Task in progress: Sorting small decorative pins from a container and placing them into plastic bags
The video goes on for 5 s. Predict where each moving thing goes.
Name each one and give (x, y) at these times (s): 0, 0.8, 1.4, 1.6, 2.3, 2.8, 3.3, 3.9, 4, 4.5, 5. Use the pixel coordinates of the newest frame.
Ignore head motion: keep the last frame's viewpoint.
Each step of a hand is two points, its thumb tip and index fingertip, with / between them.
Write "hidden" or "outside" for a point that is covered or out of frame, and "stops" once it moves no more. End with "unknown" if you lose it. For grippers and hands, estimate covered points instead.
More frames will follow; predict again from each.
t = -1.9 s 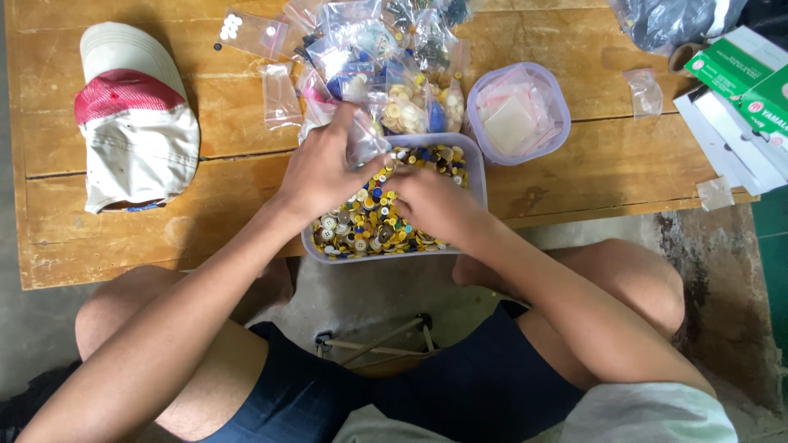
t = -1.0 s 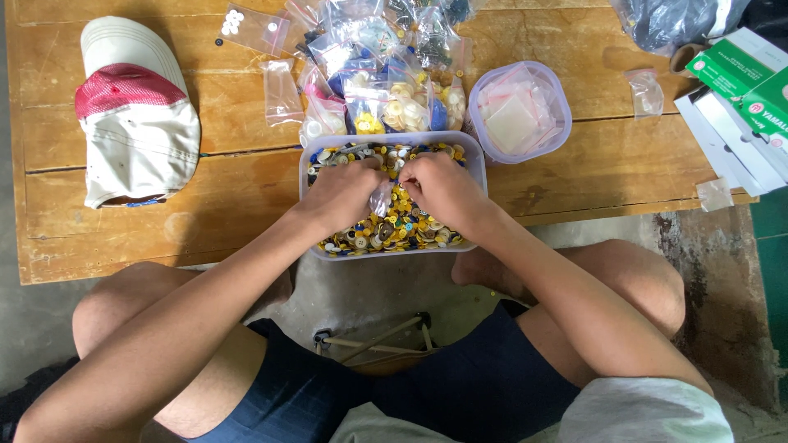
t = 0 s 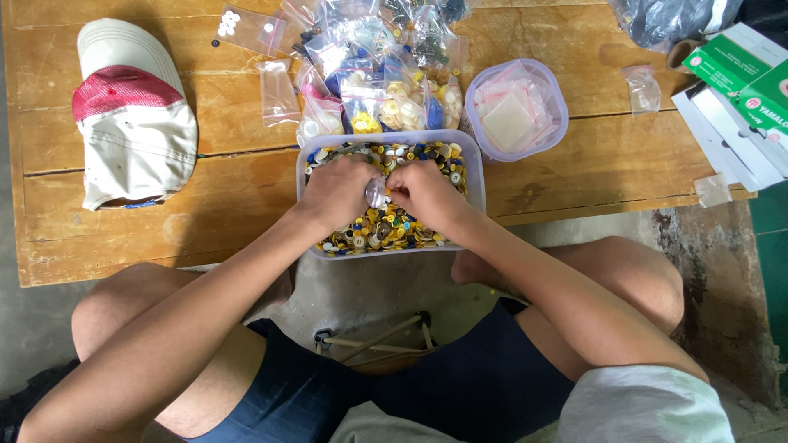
small clear zip bag: (376, 192) (371, 190) (356, 153) (351, 144) (344, 140) (348, 144) (348, 144) (340, 132) (339, 133) (356, 157) (371, 175)
small yellow button: hidden hidden (386, 154) (387, 148) (387, 145) (387, 146) (394, 148) (391, 150) (392, 152) (391, 173) (382, 165)
left hand: (356, 197)/(375, 188) (349, 197)/(368, 186) (367, 168)/(380, 152) (372, 154)/(382, 142) (377, 152)/(380, 140) (378, 155)/(385, 141) (380, 157)/(389, 144) (384, 145)/(376, 132) (384, 155)/(376, 141) (394, 191)/(387, 173) (403, 206)/(394, 186)
right hand: (390, 197)/(386, 192) (382, 197)/(377, 191) (393, 163)/(386, 152) (393, 160)/(387, 149) (390, 155)/(388, 144) (389, 158)/(390, 148) (389, 161)/(392, 140) (397, 151)/(394, 142) (395, 153)/(391, 142) (396, 181)/(389, 171) (384, 173)/(378, 164)

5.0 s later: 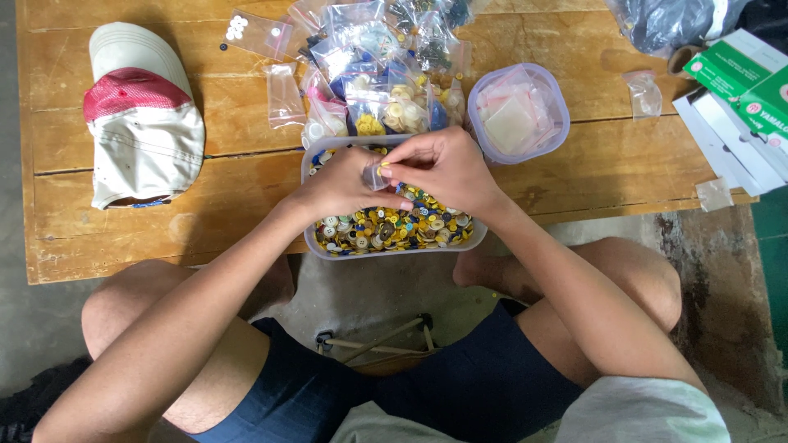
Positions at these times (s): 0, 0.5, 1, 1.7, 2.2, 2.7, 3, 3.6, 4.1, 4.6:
small clear zip bag: (374, 176) (375, 171) (376, 168) (343, 125) (343, 126) (344, 160) (351, 160) (358, 149) (350, 135) (348, 140)
small yellow button: hidden hidden hidden hidden hidden hidden hidden (388, 166) (399, 145) (409, 133)
left hand: (405, 207)/(397, 187) (412, 200)/(402, 182) (416, 198)/(414, 171) (380, 136)/(363, 122) (357, 127)/(364, 136) (353, 167)/(355, 158) (364, 165)/(361, 156) (376, 171)/(380, 154) (379, 155)/(384, 137) (369, 155)/(374, 139)
right hand: (387, 174)/(381, 165) (396, 165)/(380, 153) (397, 167)/(387, 152) (423, 181)/(418, 172) (405, 173)/(409, 176) (392, 197)/(382, 194) (389, 198)/(382, 193) (394, 173)/(384, 167) (401, 155)/(392, 143) (408, 143)/(404, 129)

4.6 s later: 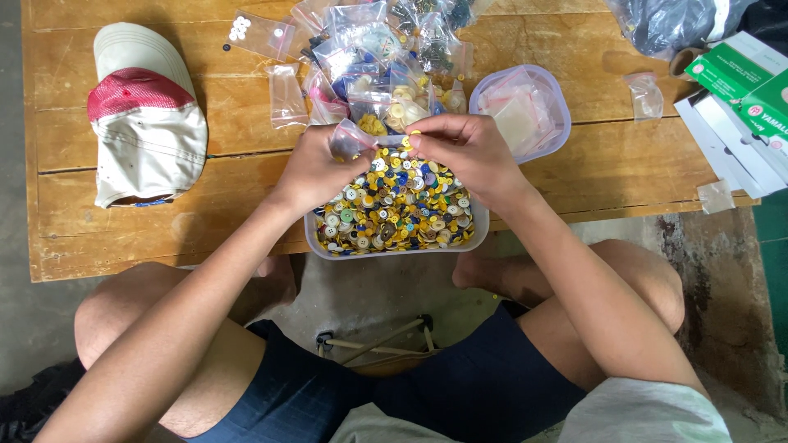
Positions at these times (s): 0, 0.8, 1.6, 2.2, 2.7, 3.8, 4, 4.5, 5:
small clear zip bag: (351, 140) (360, 145) (374, 159) (372, 159) (370, 158) (366, 139) (375, 157) (388, 190) (378, 161)
small yellow button: (412, 134) (403, 145) (404, 137) (387, 154) hidden hidden hidden hidden hidden
left hand: (372, 155)/(377, 139) (388, 160)/(393, 142) (393, 165)/(395, 153) (397, 171)/(389, 159) (396, 168)/(391, 149) (390, 144)/(374, 142) (395, 168)/(384, 152) (392, 236)/(383, 197) (390, 190)/(390, 165)
right hand: (411, 144)/(407, 129) (403, 156)/(398, 143) (403, 147)/(396, 130) (393, 157)/(380, 142) (383, 171)/(375, 162) (406, 237)/(401, 234) (405, 243)/(402, 226) (397, 231)/(397, 222) (389, 200)/(394, 188)

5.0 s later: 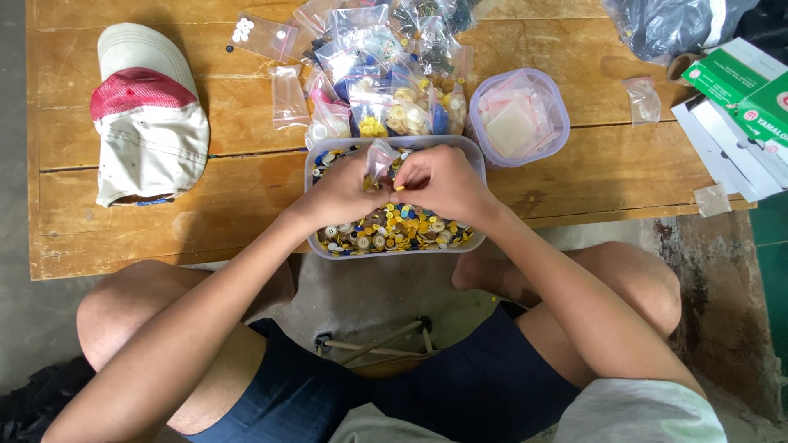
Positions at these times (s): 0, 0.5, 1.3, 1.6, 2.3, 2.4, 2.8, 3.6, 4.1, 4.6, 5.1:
small clear zip bag: (379, 161) (369, 149) (382, 172) (377, 167) (375, 168) (376, 158) (353, 130) (368, 157) (371, 151) (367, 144) (368, 153)
small yellow button: (399, 187) (396, 164) (406, 148) (400, 159) hidden hidden hidden hidden hidden hidden hidden
small yellow button: hidden hidden hidden hidden hidden hidden hidden (400, 162) (406, 148) (413, 126) (397, 150)
left hand: (391, 190)/(392, 166) (385, 171)/(385, 164) (395, 178)/(395, 173) (397, 174)/(397, 169) (402, 178)/(404, 165) (393, 165)/(393, 162) (379, 138)/(365, 130) (387, 171)/(390, 166) (394, 160)/(398, 152) (401, 157)/(405, 149) (395, 170)/(393, 163)
right hand: (390, 200)/(395, 188) (399, 171)/(391, 165) (411, 153)/(404, 141) (409, 166)/(398, 154) (397, 163)/(383, 153) (404, 147)/(394, 141) (392, 216)/(381, 197) (407, 167)/(395, 154) (416, 154)/(400, 140) (422, 137)/(409, 116) (405, 153)/(392, 142)

